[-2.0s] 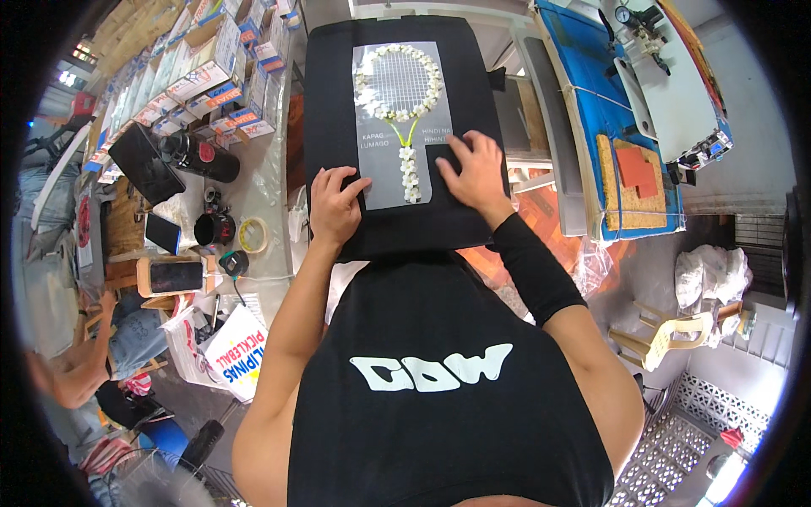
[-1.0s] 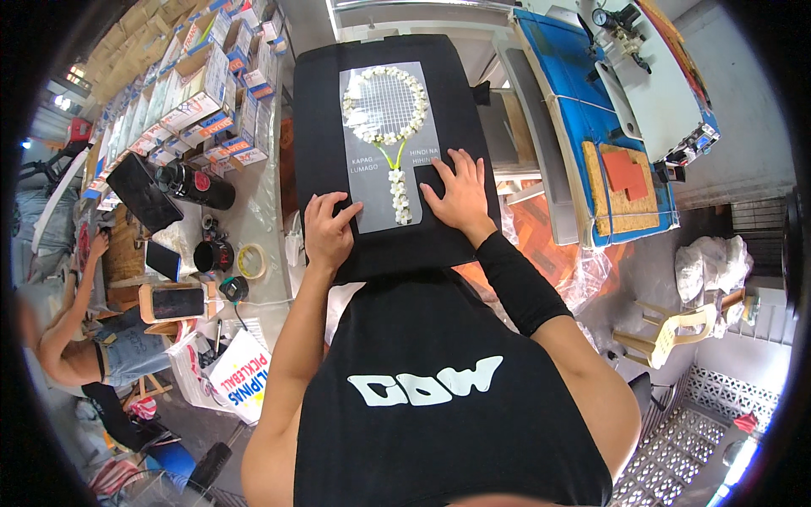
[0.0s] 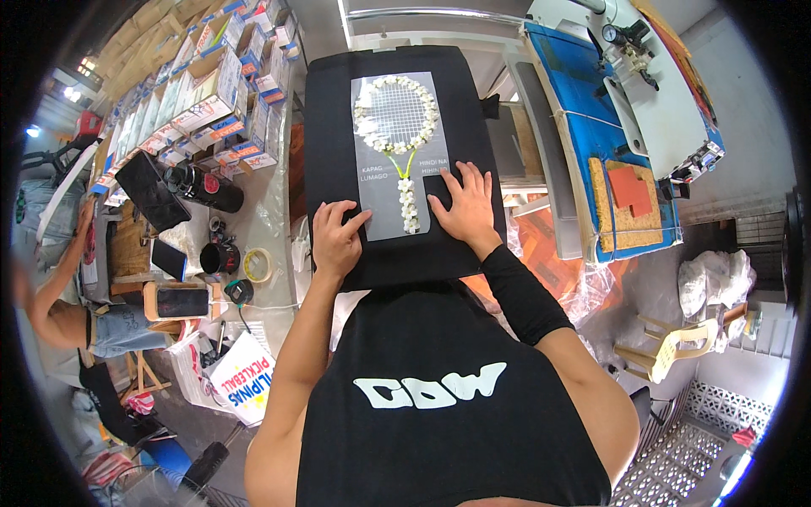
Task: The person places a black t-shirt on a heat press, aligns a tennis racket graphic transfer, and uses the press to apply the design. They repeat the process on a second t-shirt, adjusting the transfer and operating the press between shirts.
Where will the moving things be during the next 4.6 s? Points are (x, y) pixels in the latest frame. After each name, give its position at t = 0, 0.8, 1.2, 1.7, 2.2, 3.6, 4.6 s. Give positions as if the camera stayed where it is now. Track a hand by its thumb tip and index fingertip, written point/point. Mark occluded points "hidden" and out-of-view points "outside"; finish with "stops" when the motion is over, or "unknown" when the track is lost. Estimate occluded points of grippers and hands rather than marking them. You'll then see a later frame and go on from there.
left hand: (352, 228)/(366, 213) (351, 229)/(366, 212) (350, 228)/(365, 212) (305, 158)/(305, 156) (275, 148)/(274, 142) (272, 147)/(274, 120) (266, 136)/(266, 114)
right hand: (435, 198)/(445, 170) (434, 199)/(445, 170) (434, 198)/(445, 171) (491, 127)/(486, 132) (513, 119)/(515, 112) (521, 123)/(532, 103) (519, 117)/(527, 98)

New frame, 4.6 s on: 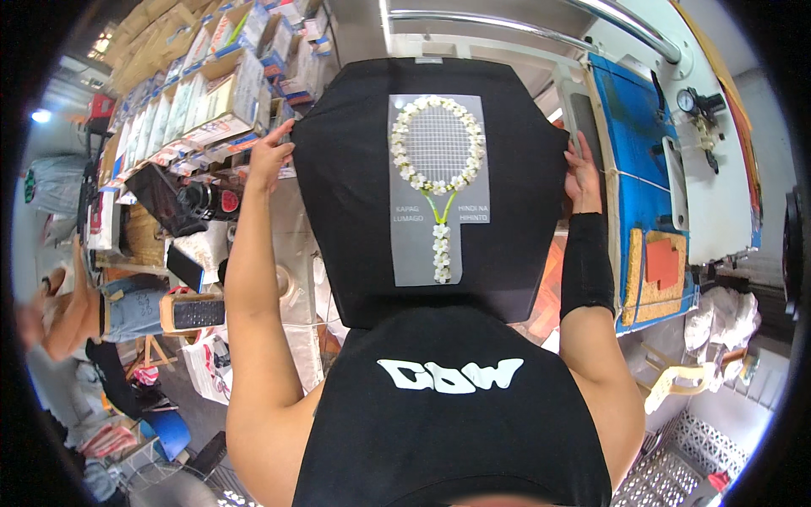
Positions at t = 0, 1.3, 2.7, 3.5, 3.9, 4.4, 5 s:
left hand: (291, 148)/(291, 121) (288, 151)/(289, 123) (397, 206)/(397, 189) (320, 155)/(335, 162) (293, 157)/(288, 140) (290, 145)/(289, 133) (351, 158)/(354, 149)
right hand: (565, 154)/(575, 132) (565, 161)/(571, 134) (478, 196)/(482, 180) (529, 158)/(518, 163) (556, 152)/(563, 138) (557, 156)/(567, 137) (524, 160)/(526, 149)

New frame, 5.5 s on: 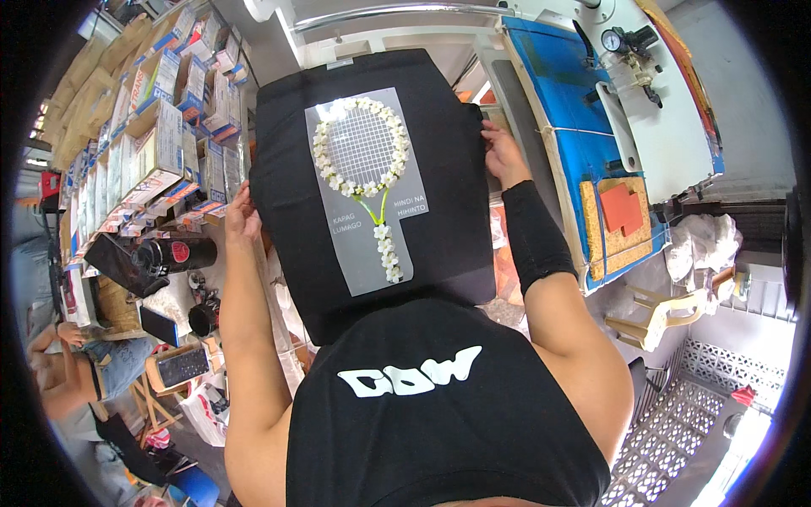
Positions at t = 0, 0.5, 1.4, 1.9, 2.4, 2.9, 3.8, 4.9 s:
blue and white heat press head: (603, 139) (603, 139) (603, 139) (603, 139) (606, 135) (605, 136) (599, 129) (377, 257)
left hand: (249, 189)/(251, 178) (230, 200)/(223, 173) (255, 106)/(257, 106) (310, 271)/(314, 263) (359, 294)/(358, 287) (357, 291)/(356, 287) (354, 289)/(357, 285) (307, 363)/(302, 357)
right hand: (481, 131)/(479, 119) (495, 134)/(500, 111) (438, 79)/(450, 72) (640, 204)/(640, 202) (664, 187)/(662, 185) (662, 185)/(660, 182) (636, 194)/(647, 191) (407, 275)/(481, 224)

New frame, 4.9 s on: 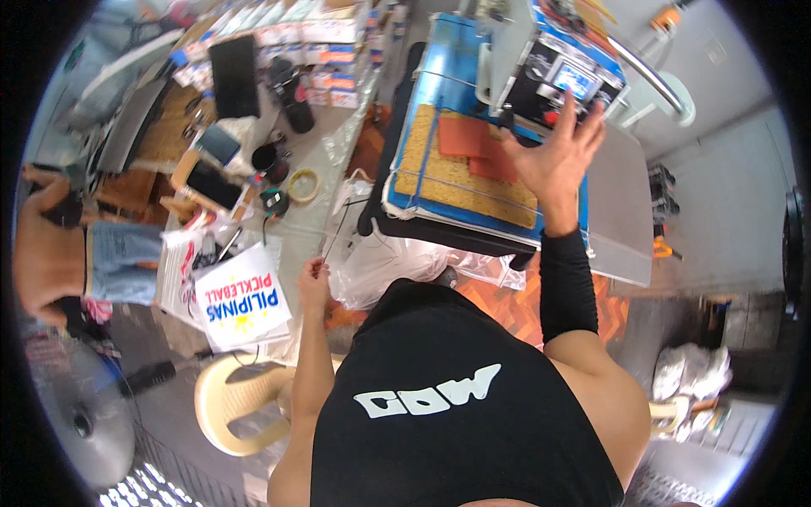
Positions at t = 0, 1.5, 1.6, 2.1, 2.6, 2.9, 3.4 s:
blue and white heat press head: (494, 120) (559, 244) (559, 244) hidden hidden hidden hidden
tennis court transfer film: hidden outside outside outside outside (346, 504) (222, 462)
left hand: (324, 265)/(322, 258) (397, 489)/(393, 490) (394, 503)/(390, 505) (397, 500)/outside (411, 506)/outside (409, 503)/outside outside
right hand: (512, 132)/(571, 90) (484, 232)/(470, 215) (329, 477)/(291, 475) (329, 501)/(323, 500) (408, 501)/(406, 503) (335, 506)/outside (157, 436)/(147, 425)

